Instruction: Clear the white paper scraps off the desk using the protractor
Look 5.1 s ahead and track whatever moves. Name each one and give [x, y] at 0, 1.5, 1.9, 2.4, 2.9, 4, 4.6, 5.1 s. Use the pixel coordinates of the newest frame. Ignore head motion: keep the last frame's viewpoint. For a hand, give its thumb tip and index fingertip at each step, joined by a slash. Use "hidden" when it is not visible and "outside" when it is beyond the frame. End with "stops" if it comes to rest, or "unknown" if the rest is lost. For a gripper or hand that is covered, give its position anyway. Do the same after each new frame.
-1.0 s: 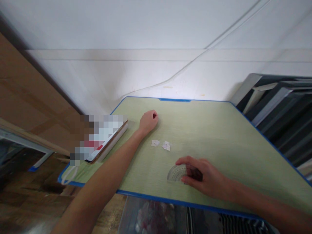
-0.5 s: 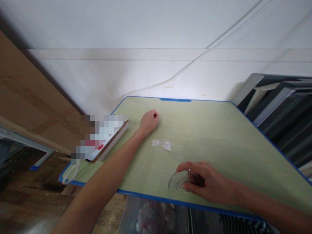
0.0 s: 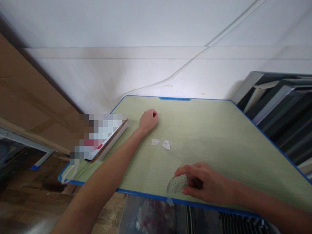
clear plastic protractor: [180, 187] [184, 145] [183, 139] [184, 138] [189, 142] [176, 161] [188, 142] [194, 152]
right hand: [184, 189]/[173, 177] [185, 149]/[180, 139] [182, 142]/[179, 134] [184, 141]/[182, 133] [192, 146]/[188, 136] [176, 164]/[174, 158] [188, 144]/[187, 137] [191, 153]/[189, 146]

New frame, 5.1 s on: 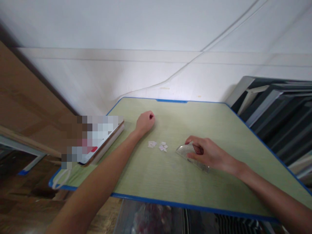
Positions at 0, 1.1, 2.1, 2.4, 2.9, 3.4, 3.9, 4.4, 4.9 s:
clear plastic protractor: [191, 154] [173, 184] [178, 173] [186, 141] [181, 141] [179, 141] [185, 141] [187, 140] [189, 149]
small white paper scrap: hidden hidden [165, 147] [165, 147] [165, 147] [166, 146] [173, 148] [176, 149] [184, 163]
right hand: [187, 155]/[186, 148] [173, 189]/[166, 175] [176, 172]/[166, 161] [186, 144]/[183, 133] [181, 146]/[179, 133] [179, 146]/[176, 135] [185, 145]/[182, 135] [188, 143]/[184, 133] [194, 154]/[185, 145]

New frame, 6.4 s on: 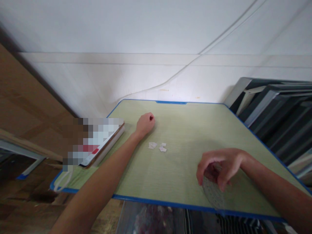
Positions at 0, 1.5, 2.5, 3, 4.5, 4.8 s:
clear plastic protractor: [213, 189] [185, 143] [197, 165] [208, 187] [185, 170] [178, 148]
small white paper scrap: [165, 150] [174, 151] [197, 183] [217, 209] hidden hidden
right hand: [222, 195]/[198, 187] [186, 147]/[181, 136] [203, 170]/[188, 160] [217, 193]/[196, 183] [191, 176]/[176, 161] [180, 153]/[175, 141]

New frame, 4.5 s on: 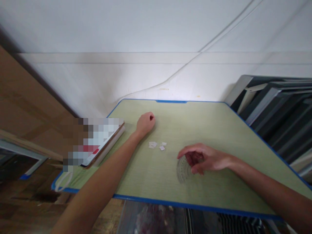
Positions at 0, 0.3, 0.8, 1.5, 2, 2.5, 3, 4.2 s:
clear plastic protractor: [186, 169] [179, 147] [175, 141] [174, 140] [174, 140] [173, 141] [174, 147] [176, 157]
small white paper scrap: [164, 144] [164, 144] [164, 144] [163, 143] [164, 138] [164, 135] stops
right hand: [192, 175]/[177, 160] [181, 152]/[176, 140] [179, 145]/[175, 135] [179, 144]/[174, 134] [181, 142]/[175, 134] [180, 144]/[169, 141] [183, 147]/[172, 148] [182, 158]/[172, 158]

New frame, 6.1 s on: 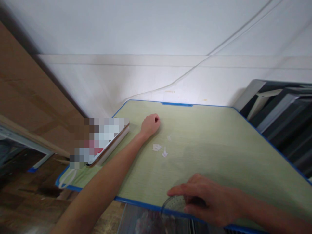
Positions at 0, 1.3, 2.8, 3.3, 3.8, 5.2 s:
clear plastic protractor: hidden [179, 136] [177, 176] [177, 185] [178, 197] [181, 158]
small white paper scrap: [169, 138] [169, 138] [164, 182] [163, 196] [162, 213] hidden

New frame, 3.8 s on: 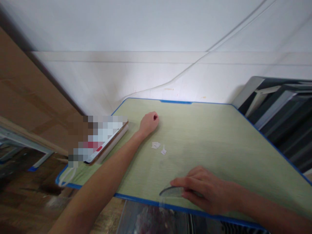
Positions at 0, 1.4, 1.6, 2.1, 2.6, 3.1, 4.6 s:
clear plastic protractor: [176, 192] [180, 155] [194, 160] [210, 175] [215, 190] [221, 197] [182, 142]
larger white paper scrap: [164, 151] [166, 155] [181, 167] [203, 192] [215, 213] [222, 225] hidden
right hand: [183, 195]/[169, 186] [186, 153]/[176, 146] [197, 158]/[186, 153] [212, 172]/[199, 168] [216, 185]/[202, 184] [220, 196]/[206, 198] [185, 149]/[181, 138]

